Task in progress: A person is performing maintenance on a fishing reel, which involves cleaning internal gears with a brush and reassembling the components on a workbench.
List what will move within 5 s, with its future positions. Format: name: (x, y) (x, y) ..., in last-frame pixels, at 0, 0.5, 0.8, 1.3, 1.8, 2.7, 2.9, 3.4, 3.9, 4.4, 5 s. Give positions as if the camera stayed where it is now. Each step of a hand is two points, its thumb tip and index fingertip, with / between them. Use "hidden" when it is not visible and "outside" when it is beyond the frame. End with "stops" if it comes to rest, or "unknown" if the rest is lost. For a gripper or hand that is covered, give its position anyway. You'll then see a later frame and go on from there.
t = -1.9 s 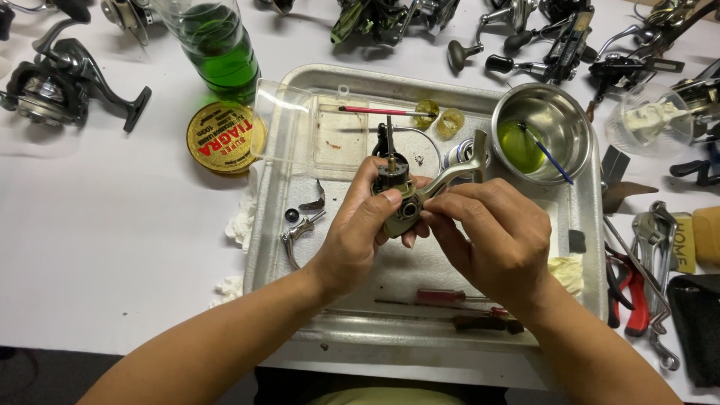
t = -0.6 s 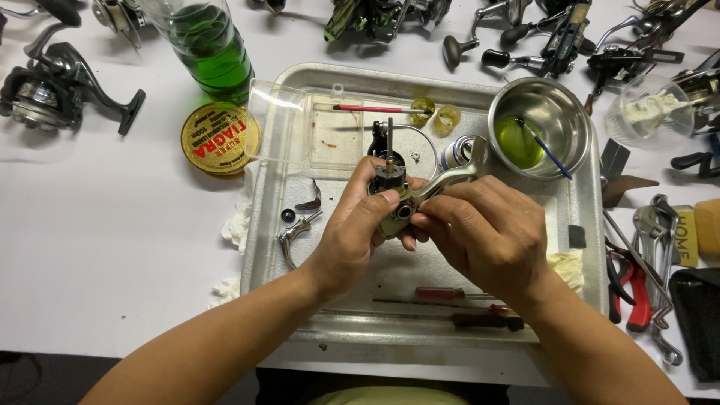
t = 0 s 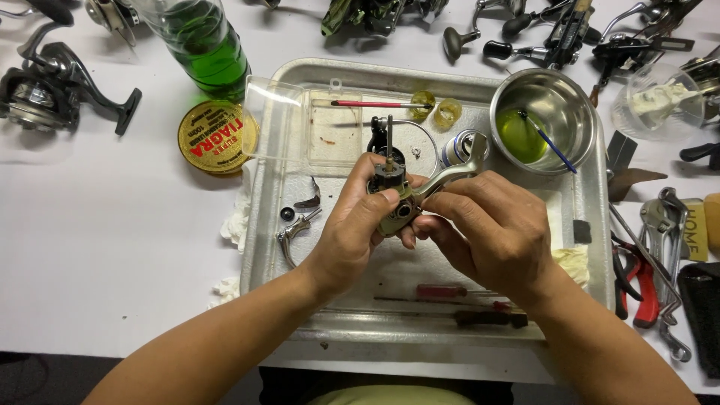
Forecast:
long screwdriver with clear and red handle: (467, 303) (467, 303) (467, 303) (467, 303) (467, 303) (468, 310) (468, 306) (496, 295) (535, 270) stops
right hand: (421, 221)/(430, 204) (514, 182)/(510, 170) (531, 204)/(531, 204) (434, 295)/(439, 286) (487, 307)/(504, 308) (505, 315)/(502, 310) (498, 318)/(495, 310) (534, 314)/(535, 302) (577, 291)/(590, 281) (575, 287)/(588, 285) (568, 295)/(586, 285)

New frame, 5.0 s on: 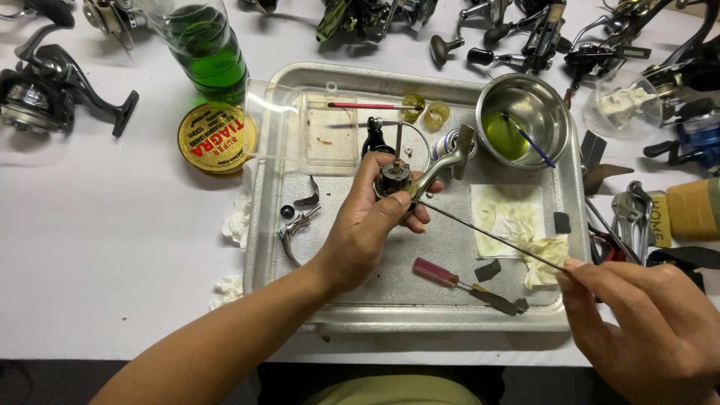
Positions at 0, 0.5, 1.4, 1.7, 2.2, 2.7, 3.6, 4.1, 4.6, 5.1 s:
silver fishing reel body: (404, 190) (409, 190) (427, 214) (441, 246) (436, 244) stops
long screwdriver with clear and red handle: (529, 253) (537, 254) (514, 277) (512, 287) (498, 297) (507, 296) stops
crumpled white tissue: hidden hidden hidden hidden hidden hidden (379, 324) (427, 297) (517, 265) (549, 265)
left hand: (405, 196)/(407, 174) (416, 206)/(414, 179) (452, 230)/(431, 213) (463, 266)/(444, 256) (444, 255)/(427, 215) (283, 248)/(298, 219) (411, 319)/(440, 275) (444, 304)/(459, 270) (483, 344)/(506, 285) (479, 347)/(527, 298)
right hand: (559, 277)/(575, 266) (556, 280)/(574, 275) (532, 284)/(530, 275) (511, 295)/(512, 279) (504, 296)/(504, 283) (543, 273)/(542, 262) (402, 347)/(387, 294) (517, 368)/(513, 361) (526, 255)/(513, 251) (557, 254)/(544, 240)

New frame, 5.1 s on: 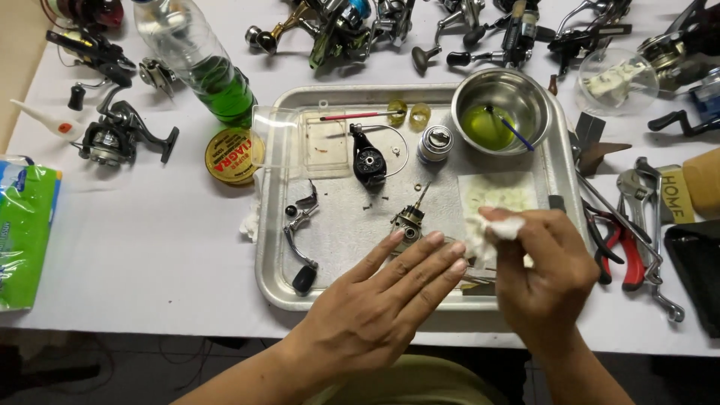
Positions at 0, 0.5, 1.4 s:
crumpled white tissue: (493, 234) (409, 321) hidden
left hand: (423, 307)/(464, 262) (403, 310)/(466, 254) (222, 278)/(229, 265)
right hand: (497, 223)/(488, 212) (416, 319)/(398, 307) (464, 290)/(462, 280)

